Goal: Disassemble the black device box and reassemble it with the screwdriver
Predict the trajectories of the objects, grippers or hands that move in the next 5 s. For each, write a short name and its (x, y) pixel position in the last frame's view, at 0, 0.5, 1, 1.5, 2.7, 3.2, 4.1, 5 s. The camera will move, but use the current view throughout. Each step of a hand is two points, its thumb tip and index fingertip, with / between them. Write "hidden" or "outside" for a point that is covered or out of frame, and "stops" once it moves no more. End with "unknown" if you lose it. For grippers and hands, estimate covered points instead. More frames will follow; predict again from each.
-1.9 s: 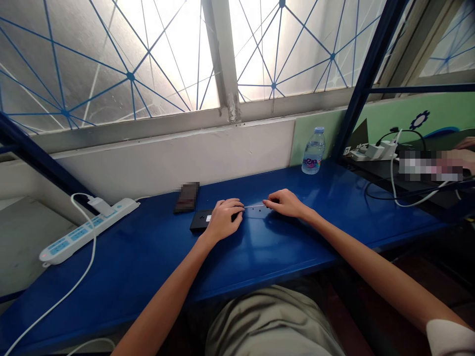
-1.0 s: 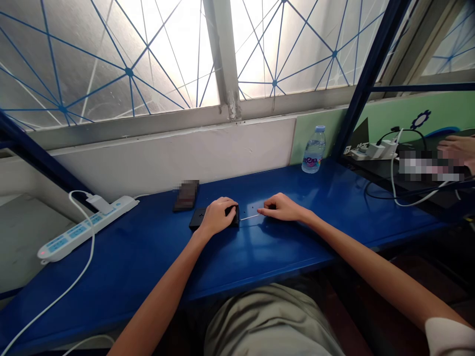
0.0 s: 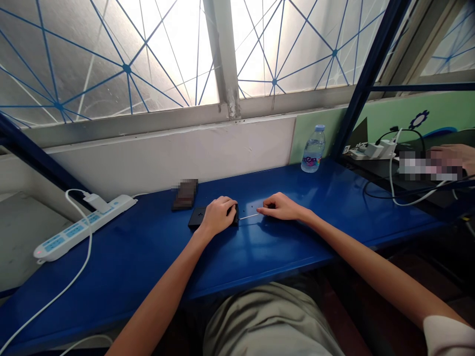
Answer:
right hand: (258, 210)/(274, 215) (259, 211)/(270, 218) (261, 223)/(269, 215) (261, 219)/(270, 217) (260, 222)/(265, 213) (260, 222)/(268, 215) (261, 222)/(270, 216) (263, 217)/(269, 218)

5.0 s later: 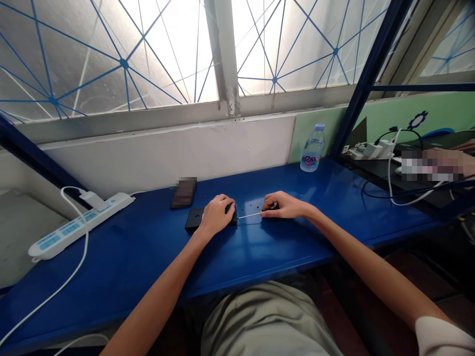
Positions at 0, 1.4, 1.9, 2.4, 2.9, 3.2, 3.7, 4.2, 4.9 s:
black and yellow screwdriver: (263, 212) (263, 213) (262, 212) (265, 204) (266, 200) (268, 198) (269, 196) (269, 197) (274, 194)
black device box with circuit board: (211, 218) (212, 217) (212, 218) (210, 217) (210, 218) (210, 218) (214, 213) (221, 213) (230, 211)
left hand: (233, 203)/(236, 204) (233, 204)/(236, 204) (233, 204)/(237, 204) (243, 210)/(245, 210) (242, 206)/(243, 209) (242, 208)/(245, 209) (238, 217)/(236, 200) (241, 222)/(238, 201) (240, 221)/(238, 200)
right hand: (262, 216)/(268, 217) (261, 221)/(264, 216) (260, 213)/(263, 215) (263, 204)/(266, 208) (263, 202)/(266, 206) (264, 198)/(268, 203) (266, 196)/(269, 201) (266, 197)/(270, 201) (272, 192)/(271, 194)

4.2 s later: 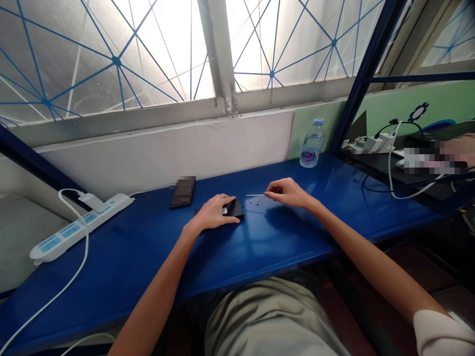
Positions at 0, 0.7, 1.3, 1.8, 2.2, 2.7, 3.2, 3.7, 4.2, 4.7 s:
black device box with circuit board: (220, 212) (230, 209) (240, 206) (235, 205) (233, 205) stops
left hand: (241, 220)/(238, 199) (240, 219)/(238, 198) (247, 214)/(244, 198) (241, 211)/(240, 197) (239, 211)/(238, 197) (236, 213)/(234, 197) (232, 211)/(231, 202) (227, 204)/(223, 200) (229, 209)/(220, 206) (231, 210)/(217, 211)
right hand: (266, 194)/(269, 199) (271, 189)/(271, 191) (269, 196)/(268, 190) (270, 193)/(269, 190) (267, 192)/(270, 186) (243, 198)/(245, 176) (239, 211)/(239, 176) (240, 206)/(240, 197) (239, 208)/(242, 200) (238, 210)/(245, 203)

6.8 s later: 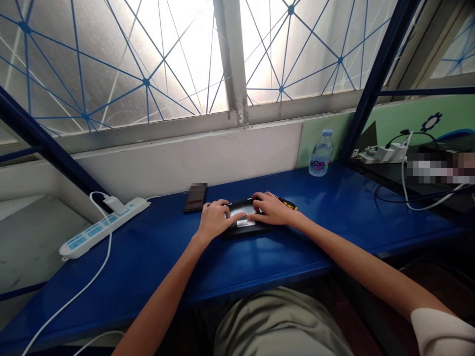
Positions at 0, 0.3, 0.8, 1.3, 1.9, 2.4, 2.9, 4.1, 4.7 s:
black device box with circuit board: (244, 224) (243, 227) (242, 228) (240, 222) (239, 214) (240, 212) (243, 215) (247, 223) (247, 221)
left hand: (243, 214)/(229, 222) (239, 208)/(229, 223) (236, 207)/(234, 203) (238, 211)/(236, 214) (238, 219)/(232, 215) (234, 211)/(230, 206) (233, 207)/(233, 204) (235, 213)/(235, 217) (235, 212)/(236, 216)
right hand: (248, 218)/(258, 214) (249, 228)/(257, 215) (255, 238)/(250, 215) (249, 234)/(251, 216) (250, 207)/(252, 211) (250, 207)/(250, 200) (252, 205)/(252, 200) (253, 210)/(256, 207) (270, 190)/(274, 190)

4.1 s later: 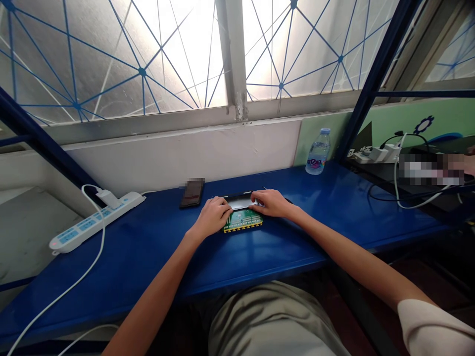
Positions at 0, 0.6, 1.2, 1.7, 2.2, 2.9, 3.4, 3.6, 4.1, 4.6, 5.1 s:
black and yellow screwdriver: (286, 201) (286, 201) (286, 201) (286, 201) (278, 198) (276, 179) (268, 175) (266, 171) (240, 169) (239, 180) (241, 186)
left hand: (231, 209)/(232, 213) (232, 208)/(232, 212) (232, 208)/(232, 212) (232, 208)/(232, 213) (232, 208)/(232, 212) (233, 206)/(233, 212) (233, 207)/(233, 212) (236, 205)/(239, 207) (245, 193)/(247, 195) (245, 203)/(247, 202) (244, 210)/(245, 210)
right hand: (250, 207)/(253, 204) (267, 187)/(271, 187) (273, 184)/(286, 191) (271, 192)/(284, 196) (277, 200)/(282, 198) (275, 180)/(275, 178) (271, 177)/(272, 167) (268, 171)/(271, 158) (241, 168)/(242, 151) (241, 180)/(239, 165) (241, 187)/(236, 171)

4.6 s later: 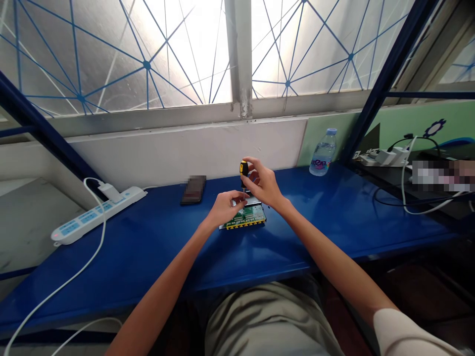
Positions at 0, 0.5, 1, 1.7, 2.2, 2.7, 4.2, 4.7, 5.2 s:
black and yellow screwdriver: (243, 178) (243, 184) (242, 188) stops
left hand: (246, 202)/(249, 201) (245, 209)/(247, 209) (246, 213)/(247, 213) (247, 212)/(248, 213) (245, 215)/(247, 215) (246, 215)/(247, 216) (248, 228)/(248, 208) (247, 227)/(246, 213) (246, 212)/(245, 212)
right hand: (244, 178)/(242, 163) (244, 185)/(239, 169) (244, 189)/(238, 173) (244, 190)/(238, 174) (234, 192)/(235, 181) (230, 191)/(247, 189) (231, 190)/(246, 189) (231, 191)/(249, 192) (232, 191)/(250, 190)

